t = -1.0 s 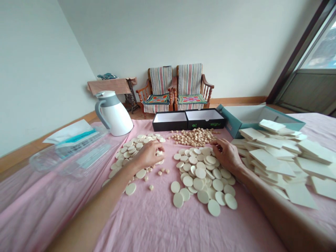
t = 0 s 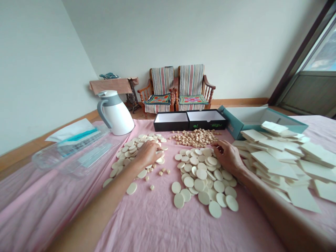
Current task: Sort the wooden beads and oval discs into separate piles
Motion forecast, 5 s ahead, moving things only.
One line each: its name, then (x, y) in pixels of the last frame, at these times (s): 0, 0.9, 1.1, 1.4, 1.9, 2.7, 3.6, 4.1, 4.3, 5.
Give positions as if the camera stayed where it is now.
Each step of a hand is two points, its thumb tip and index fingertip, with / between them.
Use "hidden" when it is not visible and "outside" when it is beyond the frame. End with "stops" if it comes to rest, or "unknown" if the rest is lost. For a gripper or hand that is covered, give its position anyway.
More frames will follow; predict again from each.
oval wooden disc: (160, 160) (165, 160) (165, 160) (165, 160) (169, 160) hidden hidden hidden hidden hidden
oval wooden disc: hidden (162, 146) (161, 143) (178, 147) hidden hidden hidden hidden hidden hidden
oval wooden disc: hidden hidden hidden hidden hidden hidden hidden (159, 151) (159, 153) (174, 158)
left hand: (162, 153)/(160, 154) (165, 151)/(167, 153) (164, 150)/(166, 150) (171, 146)/(172, 144) (167, 163)/(170, 161) (159, 162)/(162, 159) (158, 164)/(161, 163) (161, 151)/(163, 151) (158, 155)/(161, 154) (155, 155)/(156, 153)

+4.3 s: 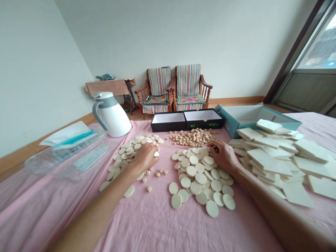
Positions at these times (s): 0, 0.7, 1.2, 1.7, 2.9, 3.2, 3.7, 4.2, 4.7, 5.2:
oval wooden disc: (156, 154) (171, 159) stops
oval wooden disc: hidden hidden (157, 157) (172, 168) (177, 173) stops
small wooden bead: hidden hidden hidden hidden (164, 167) (171, 136) hidden hidden hidden hidden
small wooden bead: hidden hidden hidden hidden hidden (154, 168) (164, 170) (165, 139) hidden hidden
left hand: (156, 156)/(158, 155) (152, 157)/(153, 155) (159, 159)/(161, 158) (161, 176)/(167, 170) (163, 168)/(166, 169) (169, 142)/(175, 140) (165, 176)/(169, 174) (163, 143)/(168, 141) (155, 150)/(157, 152) (162, 151)/(165, 149)

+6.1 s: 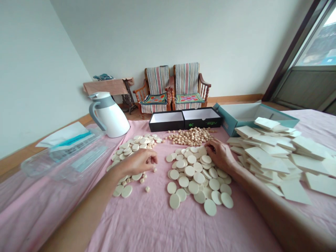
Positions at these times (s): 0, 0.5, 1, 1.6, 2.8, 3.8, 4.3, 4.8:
small wooden bead: (155, 169) (157, 170) (159, 171) (162, 153) (163, 156) (163, 156) (165, 155) (165, 144)
small wooden bead: hidden hidden hidden hidden (157, 148) (169, 132) hidden hidden
left hand: (155, 167)/(157, 166) (163, 160)/(166, 160) (158, 170)/(161, 169) (160, 154)/(163, 155) (152, 151)/(156, 153) (168, 134)/(170, 133) (162, 157)/(166, 158) (164, 148)/(166, 148)

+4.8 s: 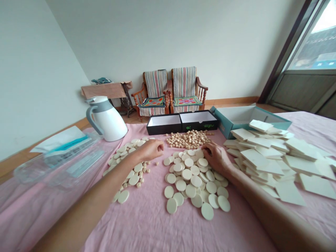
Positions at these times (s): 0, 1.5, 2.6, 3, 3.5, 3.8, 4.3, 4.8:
small wooden bead: (157, 164) (168, 142) hidden hidden hidden hidden hidden hidden
bunch of wooden beads: hidden hidden hidden hidden (134, 164) (155, 164) (155, 157) (155, 154)
left hand: (161, 152)/(164, 152) (166, 145)/(170, 143) (125, 151)/(129, 149) (123, 150)/(125, 150) (126, 150)/(127, 151) (129, 151)/(132, 151) (137, 161)/(139, 159) (136, 156)/(139, 157)
right hand: (205, 151)/(202, 151) (205, 151)/(202, 150) (155, 146)/(158, 148) (131, 142)/(139, 143) (128, 166)/(127, 156) (151, 149)/(143, 147) (161, 153)/(158, 153) (158, 156)/(154, 156)

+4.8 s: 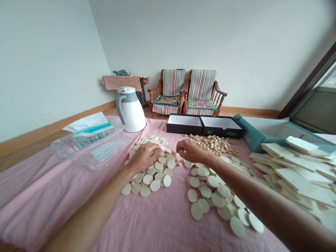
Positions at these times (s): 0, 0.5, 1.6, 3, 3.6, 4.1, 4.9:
bunch of wooden beads: (179, 152) (197, 141) hidden hidden hidden hidden hidden
bunch of wooden beads: hidden (176, 158) (177, 157) (181, 145) (192, 137) hidden hidden
right hand: (181, 154)/(176, 154) (200, 143)/(196, 141) (180, 159)/(176, 159) (185, 148)/(180, 145) (193, 142)/(190, 138) (182, 160)/(177, 159) (177, 163)/(175, 161)

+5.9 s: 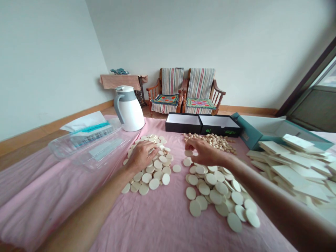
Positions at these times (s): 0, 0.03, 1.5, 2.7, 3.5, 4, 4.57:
oval wooden disc: (177, 169) (177, 169) (173, 157) hidden hidden hidden hidden
left hand: (159, 150)/(159, 151) (159, 149)/(159, 151) (171, 159)/(171, 158) (185, 155)/(185, 153) (185, 148)/(186, 146) (175, 147)/(178, 149) (169, 148)/(173, 150)
right hand: (196, 157)/(189, 152) (201, 158)/(193, 153) (241, 161)/(236, 159) (241, 162)/(234, 160) stops

